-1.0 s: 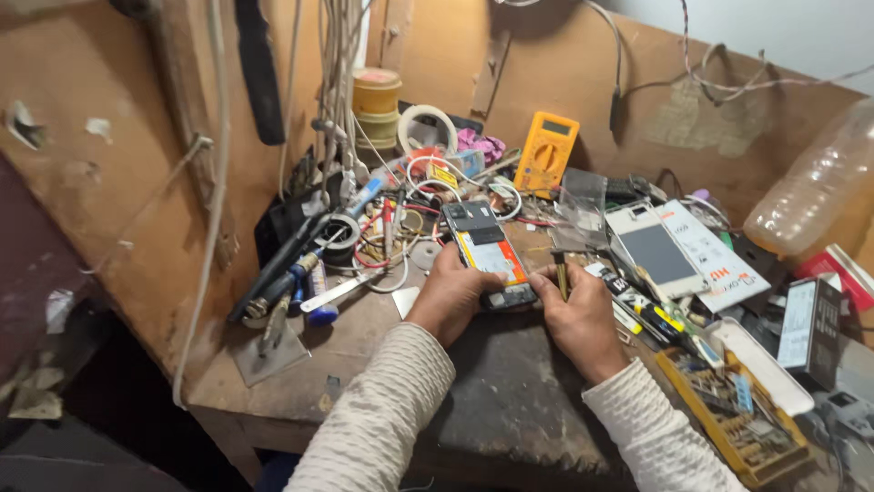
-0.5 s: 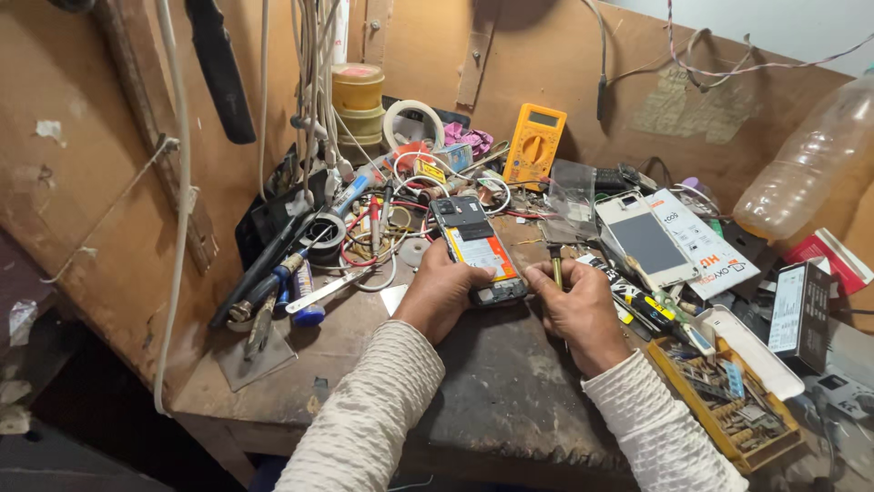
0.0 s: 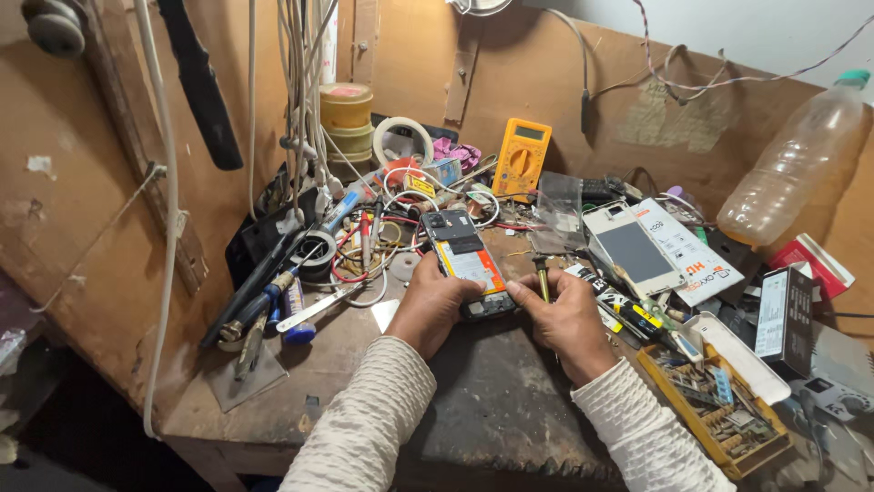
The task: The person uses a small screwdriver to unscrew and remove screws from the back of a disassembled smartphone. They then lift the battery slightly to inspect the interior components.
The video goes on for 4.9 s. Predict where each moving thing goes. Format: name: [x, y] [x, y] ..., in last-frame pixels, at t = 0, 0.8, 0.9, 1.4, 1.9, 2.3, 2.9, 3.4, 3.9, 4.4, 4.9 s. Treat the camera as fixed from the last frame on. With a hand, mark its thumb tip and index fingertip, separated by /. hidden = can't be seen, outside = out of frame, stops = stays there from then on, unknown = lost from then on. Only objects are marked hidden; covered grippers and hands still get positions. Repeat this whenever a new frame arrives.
small yellow screwdriver: [544, 284] [562, 246] [566, 245] [549, 264] [547, 265] [547, 264] [547, 265] [548, 266] [541, 265] [532, 255] [534, 255]
right hand: [514, 284]/[518, 290] [561, 240]/[565, 236] [558, 239]/[574, 229] [543, 264]/[578, 227] [538, 267]/[573, 231] [538, 267]/[573, 233] [539, 265]/[575, 233] [539, 265]/[573, 232] [529, 256]/[560, 244] [516, 258]/[535, 230] [518, 254]/[544, 236]

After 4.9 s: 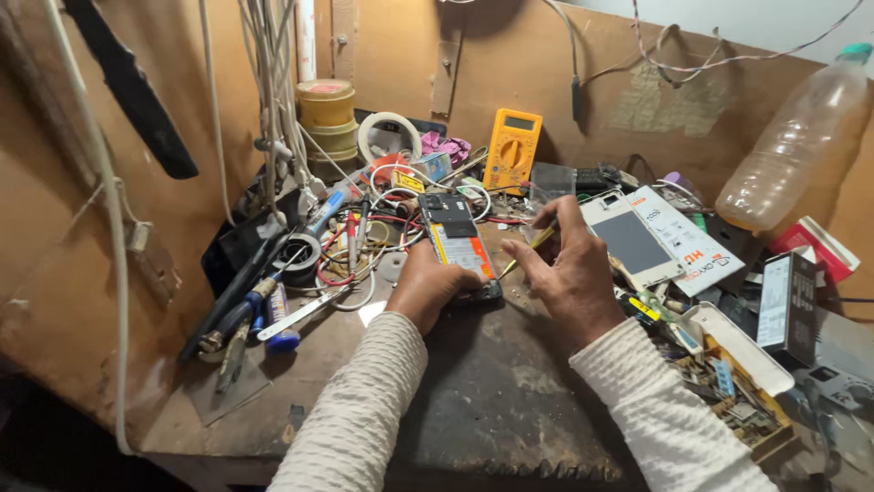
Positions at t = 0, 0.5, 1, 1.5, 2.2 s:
right hand: [512, 248]/[538, 228] [503, 247]/[523, 219] [505, 247]/[533, 224] [511, 249]/[540, 225] [499, 248]/[541, 234]

